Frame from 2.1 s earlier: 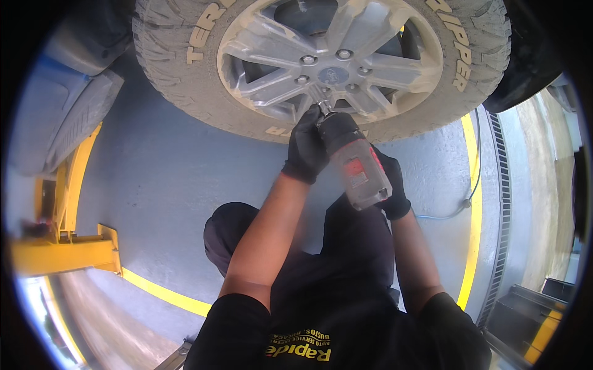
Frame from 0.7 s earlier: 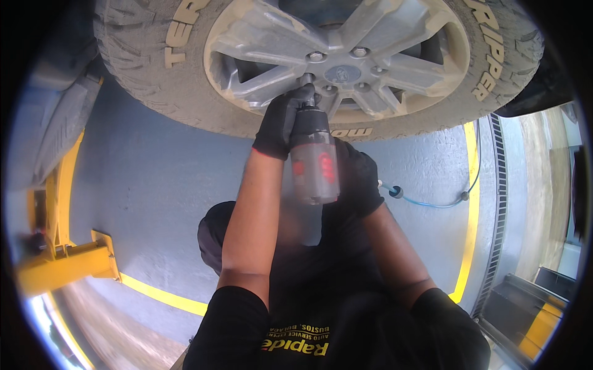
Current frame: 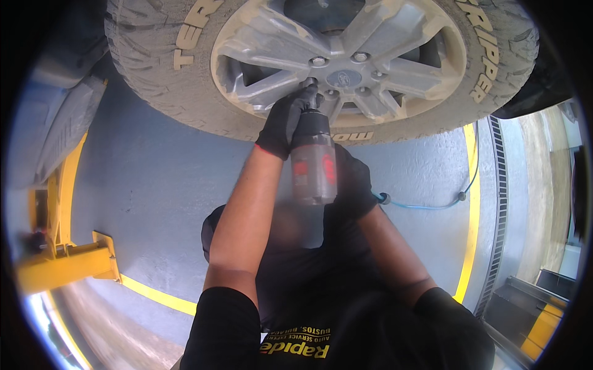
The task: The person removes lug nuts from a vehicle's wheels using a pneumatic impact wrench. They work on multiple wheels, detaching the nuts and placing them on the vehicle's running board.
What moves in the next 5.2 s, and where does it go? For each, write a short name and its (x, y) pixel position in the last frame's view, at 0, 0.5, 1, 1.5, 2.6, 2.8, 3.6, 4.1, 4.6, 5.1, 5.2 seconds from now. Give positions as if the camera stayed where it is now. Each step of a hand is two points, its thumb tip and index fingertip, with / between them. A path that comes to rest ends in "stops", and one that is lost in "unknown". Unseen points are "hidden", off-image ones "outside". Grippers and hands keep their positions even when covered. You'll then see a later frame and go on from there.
grey and red pneumatic impact wrench: (313, 159) (317, 167) (387, 200) (351, 162) (326, 151) (327, 150) (348, 175) (416, 195) (428, 210) (433, 208) (432, 207)
handful of chrome lug nuts: hidden hidden (308, 146) hidden hidden hidden hidden (329, 138) (326, 158) (336, 152) (338, 151)
blue air hose: (443, 206) (446, 214) (466, 212) (463, 214) (443, 201) (443, 203) (452, 215) (479, 190) stops
left hand: (312, 86)/(318, 87) (312, 87)/(321, 92) (291, 108)/(307, 109) (319, 101)/(326, 90) (320, 66)/(327, 63) (320, 65)/(328, 63) (331, 95)/(331, 78) (325, 105)/(340, 107) (345, 130)/(358, 130) (354, 125)/(363, 127) (353, 127)/(362, 128)
right hand: (321, 171)/(328, 147) (326, 179)/(332, 150) (383, 230)/(383, 197) (354, 178)/(367, 135) (325, 170)/(338, 140) (322, 171)/(336, 139) (346, 194)/(356, 155) (397, 217)/(399, 195) (411, 227)/(416, 203) (417, 237)/(424, 206) (413, 231)/(422, 205)

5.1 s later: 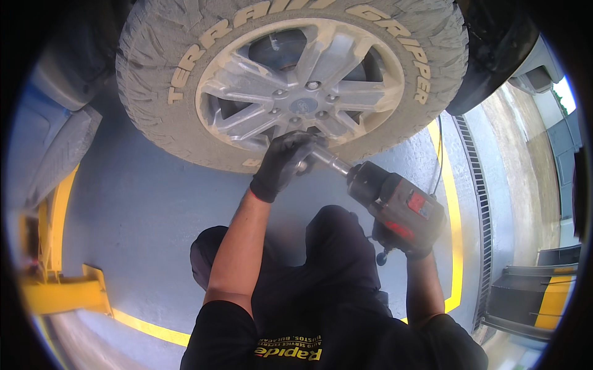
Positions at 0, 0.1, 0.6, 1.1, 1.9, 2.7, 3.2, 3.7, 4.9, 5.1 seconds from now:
grey and red pneumatic impact wrench: (394, 202) (394, 202) (392, 218) (395, 219) (398, 226) (395, 241) (323, 201) (302, 178) (299, 176) (294, 176)
handful of chrome lug nuts: (301, 166) (302, 165) (292, 156) (292, 163) (300, 165) (323, 192) (289, 153) (274, 131) hidden hidden
blue air hose: (439, 176) (440, 177) (436, 183) (437, 183) (444, 189) (431, 215) (436, 222) (416, 206) (411, 204) (404, 200)
left hand: (312, 141)/(322, 144) (312, 143)/(322, 144) (308, 166)/(317, 156) (305, 165)/(318, 158) (312, 173)/(323, 162) (323, 154)/(343, 156) (290, 122)/(309, 122) (282, 104)/(290, 102) (288, 103)/(294, 108) (287, 105)/(292, 108)
right hand: (386, 232)/(387, 203) (383, 229)/(386, 204) (386, 234)/(387, 209) (379, 240)/(382, 217) (389, 238)/(386, 220) (377, 251)/(382, 224) (339, 205)/(340, 174) (318, 180)/(318, 148) (311, 186)/(311, 153) (306, 189)/(309, 157)

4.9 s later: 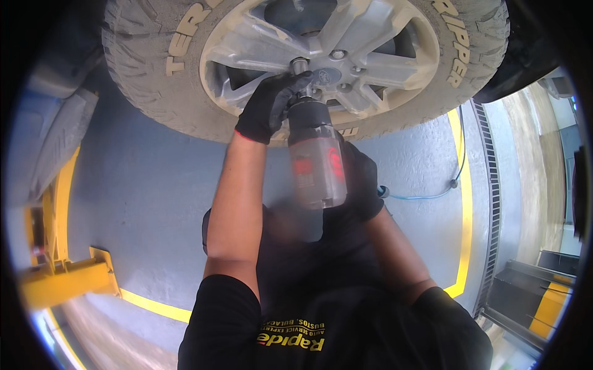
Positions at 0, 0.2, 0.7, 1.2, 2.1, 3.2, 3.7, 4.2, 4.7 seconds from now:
grey and red pneumatic impact wrench: (316, 155) (311, 155) (318, 159) (357, 181) (357, 146) (356, 137) (350, 139) (349, 144) (367, 163)
handful of chrome lug nuts: hidden hidden hidden (296, 99) (307, 91) hidden hidden hidden (334, 104)
blue air hose: (435, 194) (429, 189) (436, 197) (445, 197) (446, 204) (442, 190) (441, 190) (442, 193) (451, 204)
left hand: (305, 73)/(311, 79) (304, 75)/(309, 79) (307, 83)/(308, 85) (293, 65)/(298, 68) (297, 69)/(307, 69) (336, 62)/(351, 67) (336, 63)/(346, 65) (333, 61)/(350, 63) (333, 66)/(346, 66)
right hand: (329, 166)/(331, 130) (324, 170)/(328, 134) (327, 175)/(333, 140) (360, 185)/(368, 156) (354, 165)/(366, 132) (348, 157)/(356, 132) (340, 160)/(349, 132) (343, 161)/(350, 137) (362, 180)/(367, 151)

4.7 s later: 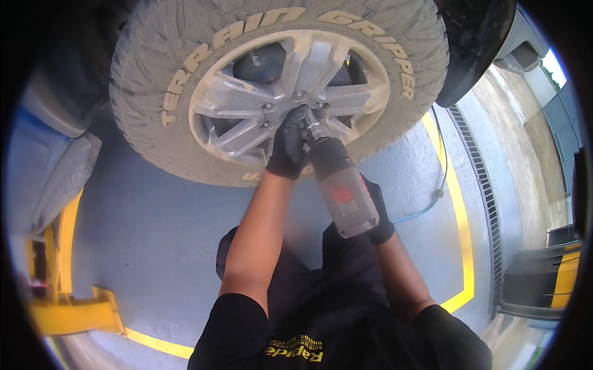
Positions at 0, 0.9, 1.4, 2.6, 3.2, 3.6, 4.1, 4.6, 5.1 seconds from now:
grey and red pneumatic impact wrench: (341, 187) (376, 205) (281, 254) (69, 273) (92, 292) (99, 282) (105, 289) (174, 350) outside
handful of chrome lug nuts: (305, 139) (145, 224) (87, 281) (65, 179) stops
blue air hose: (428, 208) (425, 166) (375, 151) (205, 213) (246, 221) (245, 220) (247, 222) (302, 237) (414, 351)
left hand: (300, 105)/(312, 104) (139, 209)/(155, 199) (88, 271)/(90, 264) (72, 171)/(65, 177) (78, 187)/(63, 191) (74, 195)/(69, 193) (72, 196)/(66, 194) (120, 281)/(102, 256) (161, 357)/(178, 367)
right hand: (339, 203)/(341, 176) (385, 216)/(381, 201) (363, 268)/(359, 258) (204, 359)/(213, 340) (242, 369)/(252, 341) (237, 361)/(261, 341) (238, 353)/(263, 337) (292, 369)/(304, 361) outside

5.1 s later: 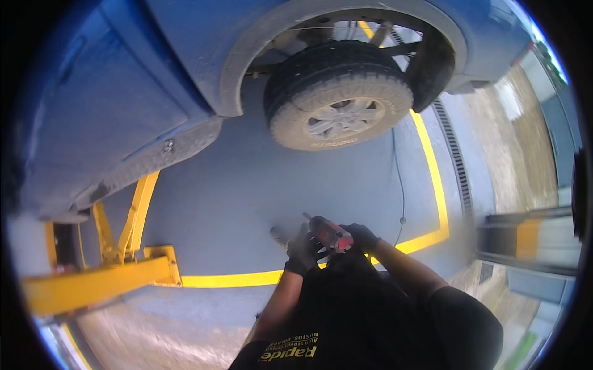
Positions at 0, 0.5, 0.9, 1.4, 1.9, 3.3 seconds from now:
grey and red pneumatic impact wrench: (330, 234) (282, 275) (232, 290) (181, 252) (181, 230) (111, 265)
blue air hose: (402, 199) (364, 209) (288, 216) (244, 214) (223, 212) hidden
left hand: (307, 225)/(314, 230) (265, 267)/(264, 261) (208, 286)/(209, 287) (123, 308)/(122, 309) (107, 304)/(103, 308) (169, 351)/(173, 351)
right hand: (341, 249)/(339, 234) (288, 283)/(272, 271) (243, 280)/(239, 276) (191, 254)/(192, 245) (184, 232)/(183, 226) (138, 296)/(139, 292)

